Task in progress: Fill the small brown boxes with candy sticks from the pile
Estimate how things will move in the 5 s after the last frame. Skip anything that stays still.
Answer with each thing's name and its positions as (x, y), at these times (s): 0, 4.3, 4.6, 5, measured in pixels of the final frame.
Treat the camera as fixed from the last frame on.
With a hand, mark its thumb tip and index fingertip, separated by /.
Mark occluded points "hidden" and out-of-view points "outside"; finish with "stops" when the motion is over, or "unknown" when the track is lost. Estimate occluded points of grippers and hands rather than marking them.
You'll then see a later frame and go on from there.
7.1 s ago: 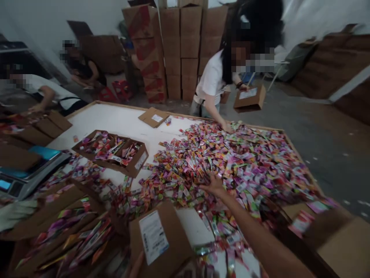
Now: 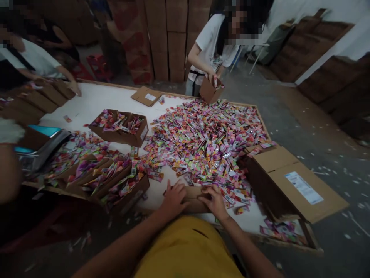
small brown cardboard box with label: (194, 199) hidden (140, 196) (140, 196)
small brown cardboard box with label: (295, 182) (351, 160) (349, 141) (224, 147)
left hand: (186, 203)/(186, 196) (268, 168)/(260, 158) (226, 154)/(221, 152) (186, 170)/(182, 164)
right hand: (199, 197)/(200, 193) (328, 204)/(326, 210) (265, 200)/(266, 200) (221, 170)/(218, 170)

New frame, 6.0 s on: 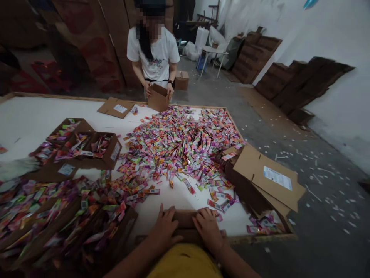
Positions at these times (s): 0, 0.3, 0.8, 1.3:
small brown cardboard box with label: (185, 225) (186, 224) (186, 212) (165, 179)
left hand: (181, 237)/(178, 227) (176, 225)/(180, 221) (181, 226)/(184, 200) (159, 183)/(157, 183)
right hand: (195, 217)/(194, 220) (194, 222)/(190, 219) (192, 180)/(190, 181) (178, 151)/(180, 146)

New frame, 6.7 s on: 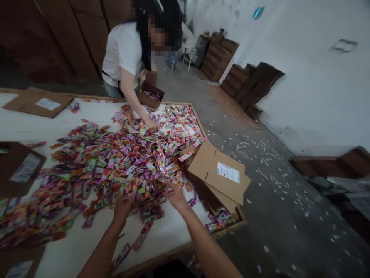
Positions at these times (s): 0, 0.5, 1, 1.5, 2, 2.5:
small brown cardboard box with label: (219, 171) (222, 172) (151, 228) (110, 254) (119, 248) (111, 273)
left hand: (138, 193)/(136, 189) (160, 204)/(155, 208) (126, 198)/(120, 191) (80, 239)/(79, 226) (103, 251)/(101, 233) (93, 273)/(105, 263)
right hand: (168, 186)/(169, 182) (237, 164)/(245, 165) (183, 210)/(181, 205) (141, 244)/(148, 252) (137, 242)/(152, 222) (128, 271)/(130, 261)

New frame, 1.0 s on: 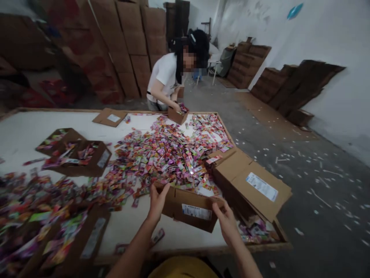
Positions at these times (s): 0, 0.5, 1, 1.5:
small brown cardboard box with label: (188, 208) (157, 223) (162, 223) (158, 238)
left hand: (167, 184)/(162, 179) (137, 208)/(135, 200) (150, 224)/(148, 210) (146, 235)/(152, 231)
right hand: (214, 199)/(211, 197) (179, 221)/(184, 231) (175, 222)/(184, 212) (169, 241)/(170, 235)

